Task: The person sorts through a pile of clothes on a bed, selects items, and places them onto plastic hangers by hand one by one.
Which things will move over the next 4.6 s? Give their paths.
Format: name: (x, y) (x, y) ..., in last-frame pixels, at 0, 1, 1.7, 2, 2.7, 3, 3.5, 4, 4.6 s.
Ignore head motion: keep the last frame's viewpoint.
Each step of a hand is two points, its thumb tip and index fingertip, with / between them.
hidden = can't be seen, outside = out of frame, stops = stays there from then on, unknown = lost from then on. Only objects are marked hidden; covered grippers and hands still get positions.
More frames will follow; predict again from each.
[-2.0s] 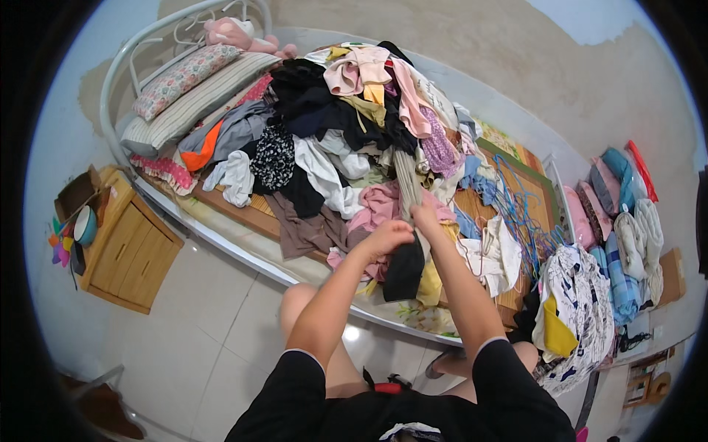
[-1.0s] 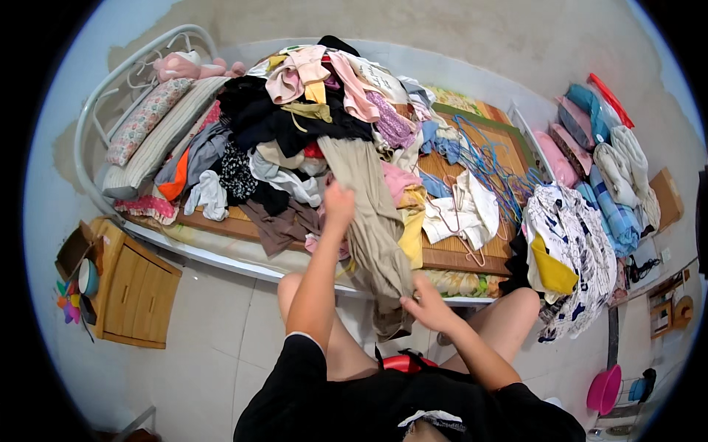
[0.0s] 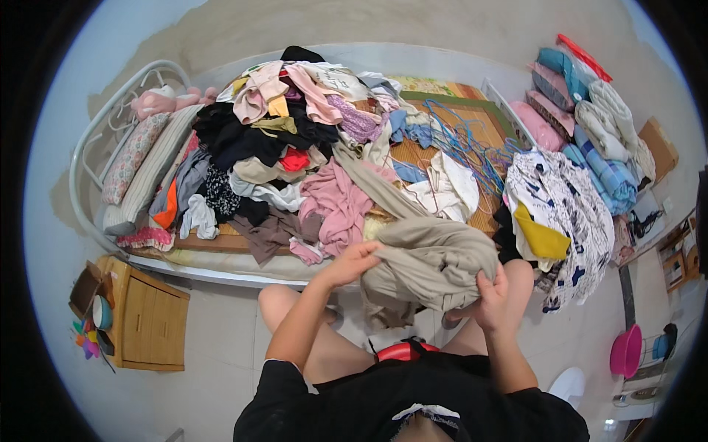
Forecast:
khaki shirt: (426, 260) (354, 218) (347, 216) stops
pale pink hanger: (434, 201) (431, 207) (442, 230) (435, 247) (449, 253) stops
white shorts: (445, 190) (445, 190) (458, 223) (457, 224) (449, 215) (452, 214) (451, 211) (449, 215) (457, 215)
purple hanger: hidden hidden hidden hidden hidden (479, 166) (481, 166) (448, 191) (448, 191)
left hand: (383, 263)/(389, 262) (377, 249)/(366, 226) (393, 244)/(376, 221) (444, 247)/(437, 225) (441, 242)/(440, 222) (443, 242)/(442, 223) (444, 241)/(441, 222) (442, 242)/(438, 223) (465, 172)/(468, 166)
right hand: (477, 274)/(477, 253) (449, 232)/(455, 227) (465, 262)/(463, 259) (450, 267)/(446, 262) (474, 184)/(482, 183) (478, 181)/(481, 182) (501, 172)/(498, 162) (487, 176)/(492, 170) (477, 186)/(475, 186)

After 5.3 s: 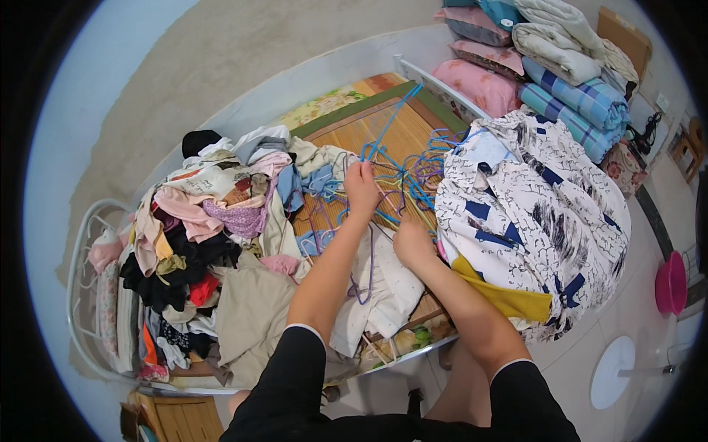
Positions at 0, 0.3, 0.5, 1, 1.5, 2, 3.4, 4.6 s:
khaki shirt: (254, 315) (254, 315) (254, 315) (254, 315) (282, 324) (265, 359) (287, 369) (303, 368)
thick blue plastic hanger: (389, 133) (386, 148) (330, 207) (280, 296) (294, 398) (296, 392) (254, 370) (264, 391)
left hand: (367, 163)/(366, 170) (329, 242)/(345, 250) (327, 322)/(343, 327) (284, 378)/(266, 369) (218, 345)/(218, 343) (198, 363)/(200, 356) (205, 384)/(201, 374) (226, 389)/(225, 383)
right hand: (404, 233)/(406, 219) (397, 218)/(402, 198) (349, 291)/(361, 241) (350, 359)/(325, 330) (389, 436)/(356, 419) (357, 417)/(330, 398) (365, 355)/(344, 363) (387, 341)/(381, 328)

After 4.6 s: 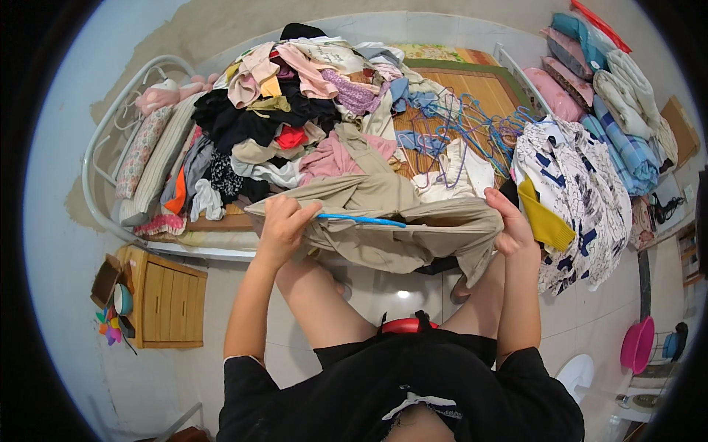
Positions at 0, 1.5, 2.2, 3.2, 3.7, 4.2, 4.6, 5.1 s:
khaki shirt: (387, 221) (313, 226) (334, 262) (417, 288) (438, 244) (422, 274) (411, 284) (399, 256)
thick blue plastic hanger: (363, 220) (253, 226) (309, 214) (410, 264) (371, 239) (417, 249) (404, 268) (417, 220)
left hand: (307, 218)/(318, 206) (262, 267)/(262, 256) (290, 256)/(290, 240) (375, 285)/(381, 274) (347, 262)/(351, 251) (383, 266)/(386, 257) (371, 283)/(353, 289) (307, 206)/(312, 216)
right hand: (488, 198)/(482, 192) (362, 243)/(356, 226) (433, 211)/(430, 205) (434, 253)/(428, 248) (522, 201)/(495, 181) (466, 251)/(461, 229) (475, 253)/(463, 241) (484, 232)/(472, 220)

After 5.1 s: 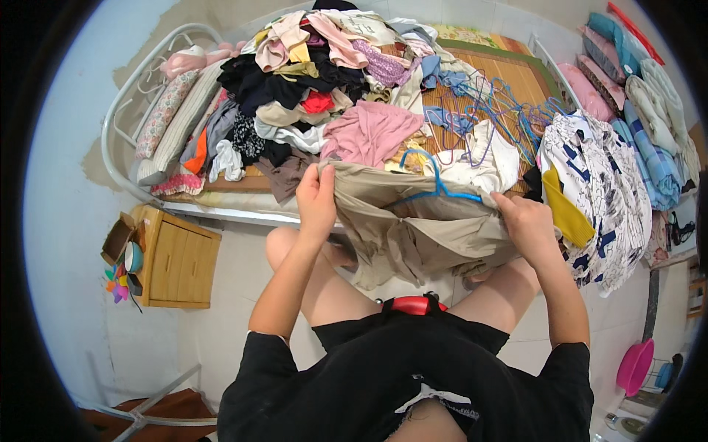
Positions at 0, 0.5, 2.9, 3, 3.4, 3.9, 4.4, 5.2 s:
khaki shirt: (418, 227) (429, 220) (556, 187) (579, 191) (633, 174) (609, 179) stops
thick blue plastic hanger: (440, 192) (461, 184) (472, 82) (501, 87) (595, 101) (570, 119) (570, 119) hidden
dusty pink garment: (371, 133) (371, 133) (371, 133) (371, 133) (371, 133) (371, 133) (371, 132) (380, 150)
left hand: (330, 166)/(334, 176) (346, 201)/(341, 187) (426, 149)/(438, 143) (459, 148)/(471, 145) (557, 122)/(564, 122) (474, 181)/(475, 168) (377, 173)/(366, 151) (378, 164)/(378, 157)
right hand: (507, 215)/(496, 200) (520, 207)/(515, 191) (600, 258)/(606, 239) (620, 265)/(628, 251) (653, 231)/(667, 234) (574, 231)/(592, 222) (469, 210)/(470, 201) (426, 137)/(430, 130)

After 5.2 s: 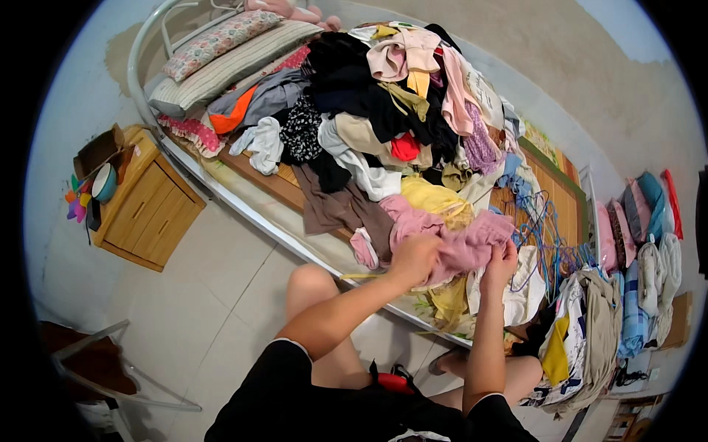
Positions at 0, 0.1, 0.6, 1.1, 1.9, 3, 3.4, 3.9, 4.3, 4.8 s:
pale pink long-sleeved top: (457, 94) (457, 94) (457, 94) (457, 94) (453, 100) (467, 148) (466, 147) (474, 153) stops
cream printed sweatshirt: (482, 96) (482, 96) (482, 96) (482, 96) (482, 96) (487, 95) (481, 101) (480, 101) (475, 133) (456, 181)
light beige garment: (361, 135) (361, 135) (361, 135) (380, 165) (378, 173) stops
left hand: (438, 252)/(442, 245) (421, 222)/(422, 215) (362, 186)/(358, 181) (375, 181)/(374, 181) (420, 198)/(414, 191) (433, 214)/(428, 195) (430, 210)/(426, 196) (444, 228)/(449, 213) (431, 200)/(431, 195) (448, 221)/(453, 205)
right hand: (485, 241)/(489, 234) (488, 235)/(494, 229) (373, 138)/(388, 112) (402, 188)/(409, 191) (448, 136)/(453, 129) (498, 141)/(507, 142) (457, 179)/(456, 182) (480, 147)/(490, 148) (435, 218)/(436, 220) (478, 255)/(465, 254)

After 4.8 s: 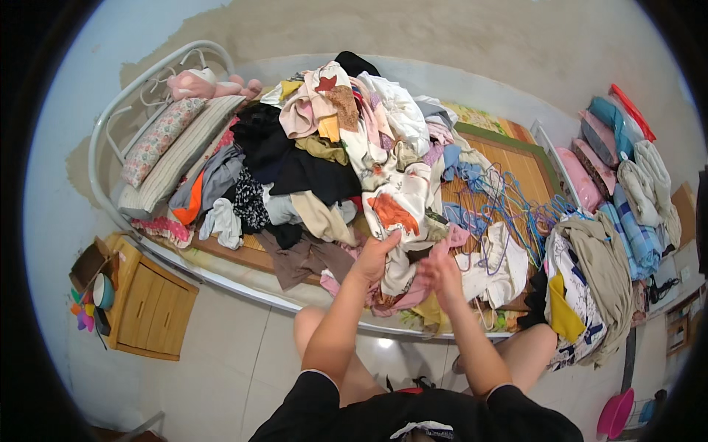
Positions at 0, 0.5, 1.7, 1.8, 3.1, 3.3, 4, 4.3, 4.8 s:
cream printed sweatshirt: (387, 199) (402, 244) (423, 230) (415, 230) (420, 226) stops
purple hanger: (491, 248) (491, 248) (492, 245) (485, 242) (495, 247) (500, 249) (500, 235) (498, 248) (503, 228)
thin gray-purple hanger: hidden hidden hidden hidden (487, 213) (474, 204) (451, 184) (445, 182) (462, 177)
left hand: (397, 236)/(400, 219) (364, 242)/(364, 246) (428, 299)/(423, 274) (422, 299)/(417, 273) (470, 259)/(472, 250) (463, 243)/(464, 234) (442, 207)/(442, 214) (443, 219)/(442, 222) (457, 225)/(457, 230)
right hand: (441, 255)/(430, 257) (422, 298)/(425, 289) (492, 263)/(499, 261) (477, 259)/(480, 260) (502, 266)/(495, 267) (507, 261)/(500, 263) (500, 258)/(493, 261) (506, 257)/(498, 258) (499, 264)/(492, 266)

